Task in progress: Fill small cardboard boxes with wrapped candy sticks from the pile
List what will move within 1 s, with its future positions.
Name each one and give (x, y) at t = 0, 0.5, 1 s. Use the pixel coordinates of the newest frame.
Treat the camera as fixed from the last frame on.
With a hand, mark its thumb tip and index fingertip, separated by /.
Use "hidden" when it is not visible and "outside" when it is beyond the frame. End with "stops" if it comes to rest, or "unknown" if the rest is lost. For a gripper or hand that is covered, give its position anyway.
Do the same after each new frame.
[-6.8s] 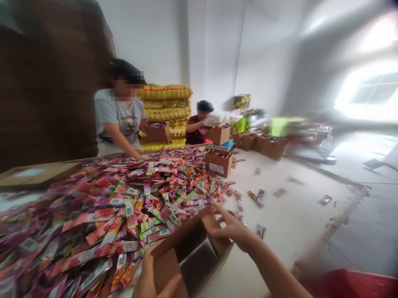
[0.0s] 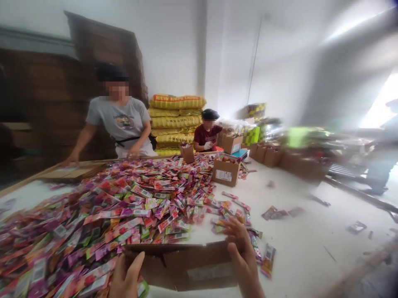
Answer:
small cardboard box: (183, 265) (179, 263) (191, 253)
left hand: (139, 274)/(140, 256) (143, 265)/(143, 250) (177, 254)/(166, 237)
right hand: (231, 243)/(231, 223) (220, 232)/(217, 237) (209, 232)/(208, 211)

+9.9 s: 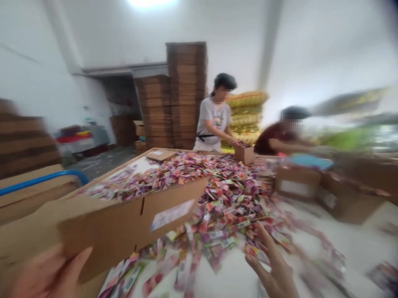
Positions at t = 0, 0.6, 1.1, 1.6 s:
small cardboard box: hidden (241, 270) (238, 271) (236, 288)
right hand: (251, 254)/(259, 226) (311, 279)/(291, 263) (264, 258)/(264, 235) outside/(264, 269)

